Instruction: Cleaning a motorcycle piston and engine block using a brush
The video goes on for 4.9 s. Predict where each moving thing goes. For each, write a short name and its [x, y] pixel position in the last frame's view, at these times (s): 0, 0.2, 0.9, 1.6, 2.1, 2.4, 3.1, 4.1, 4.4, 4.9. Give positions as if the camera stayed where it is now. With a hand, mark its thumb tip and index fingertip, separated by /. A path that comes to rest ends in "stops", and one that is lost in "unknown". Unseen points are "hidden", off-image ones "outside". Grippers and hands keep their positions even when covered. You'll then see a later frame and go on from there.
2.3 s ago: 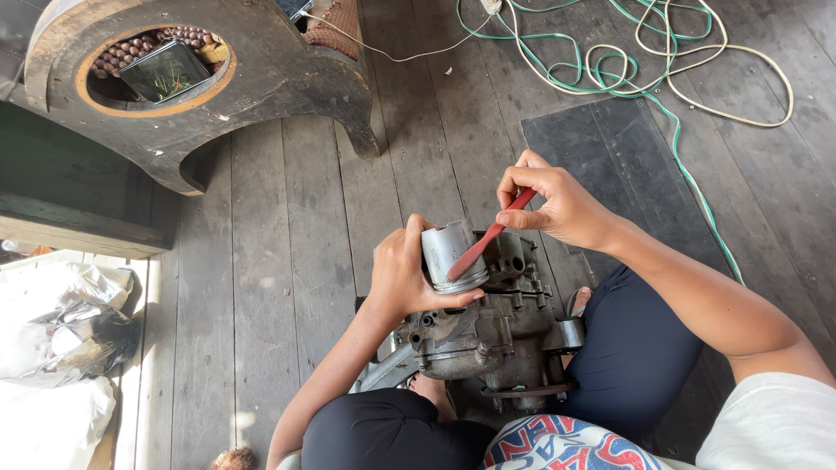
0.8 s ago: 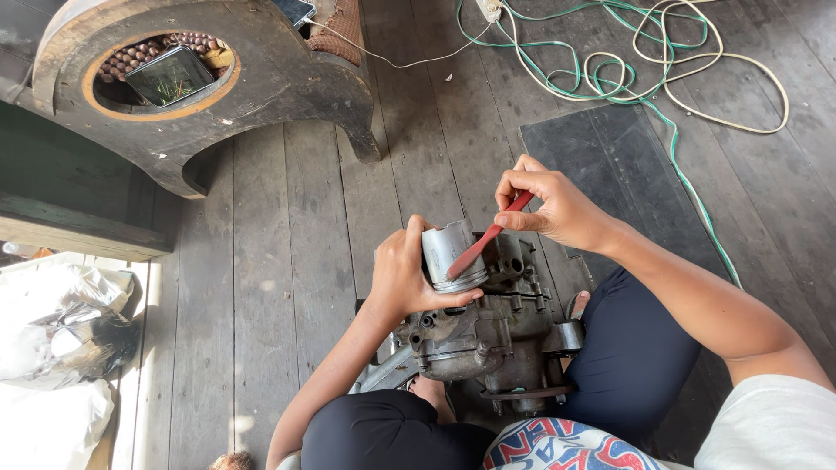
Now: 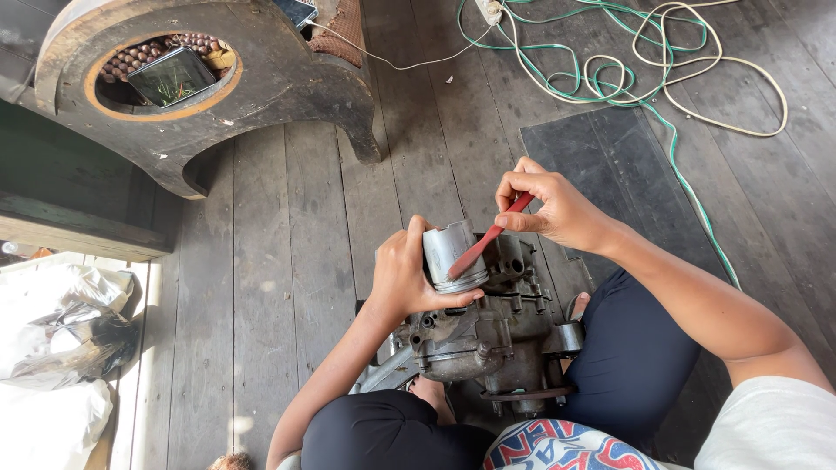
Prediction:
right hand: [492, 225]/[510, 220] [491, 225]/[510, 220] [493, 225]/[512, 220] [493, 224]/[511, 219] [493, 225]/[511, 219] [492, 224]/[511, 219] [492, 224]/[510, 219] [500, 222]/[521, 212] [503, 218]/[527, 208] [499, 227]/[522, 216]

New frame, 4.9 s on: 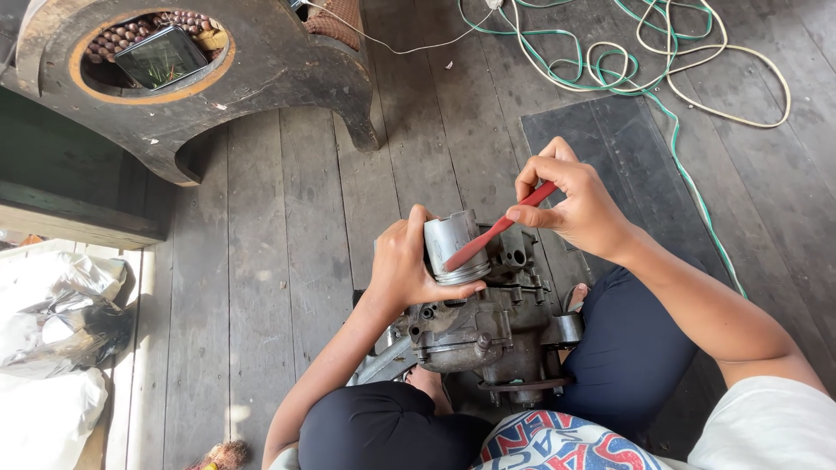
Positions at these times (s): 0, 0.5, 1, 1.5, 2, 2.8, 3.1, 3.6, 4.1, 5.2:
red toothbrush: [500, 225] [492, 238] [492, 240] [493, 240] [492, 242] [489, 245] stops
right hand: [501, 217]/[524, 207] [492, 230]/[516, 220] [492, 231]/[515, 222] [492, 232]/[515, 223] [491, 234]/[514, 225] [489, 236]/[512, 227] stops

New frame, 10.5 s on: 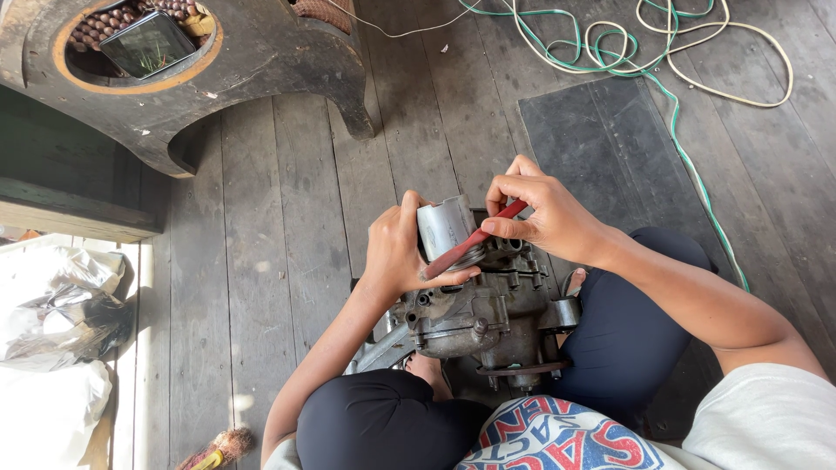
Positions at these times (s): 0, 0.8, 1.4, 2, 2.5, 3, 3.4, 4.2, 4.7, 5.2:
red toothbrush: [477, 236] [494, 215] [486, 227] [498, 204] [502, 198] [500, 203] [490, 223] [487, 228] stops
right hand: [479, 229]/[498, 221] [496, 207]/[518, 196] [486, 213]/[507, 200] [500, 195]/[520, 183] [502, 187]/[518, 171] [498, 193]/[514, 176] [489, 207]/[503, 191] [486, 212]/[499, 198] stops

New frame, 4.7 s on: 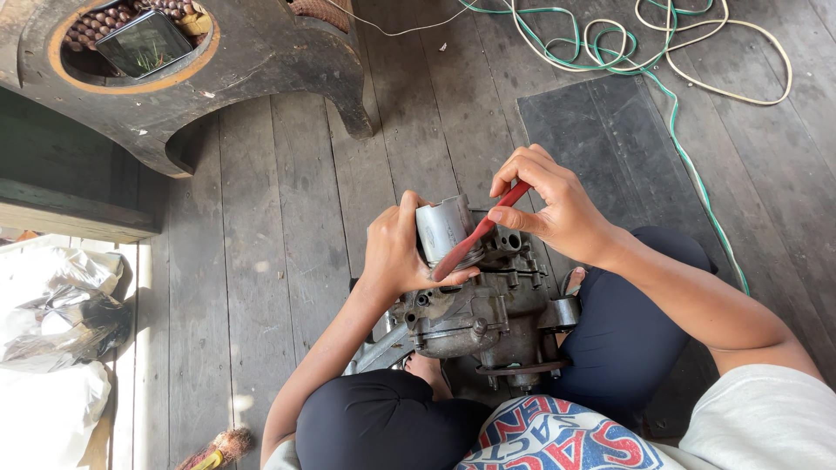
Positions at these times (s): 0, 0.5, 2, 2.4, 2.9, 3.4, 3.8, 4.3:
red toothbrush: [485, 226] [482, 228] [482, 227] [489, 216] [484, 226] [499, 206] [491, 219] [496, 210]
right hand: [482, 211]/[495, 198] [481, 213]/[494, 199] [481, 214]/[491, 201] [489, 202]/[502, 188] [483, 212]/[496, 198] [498, 195]/[513, 178] [491, 207]/[507, 188] [493, 198]/[511, 180]

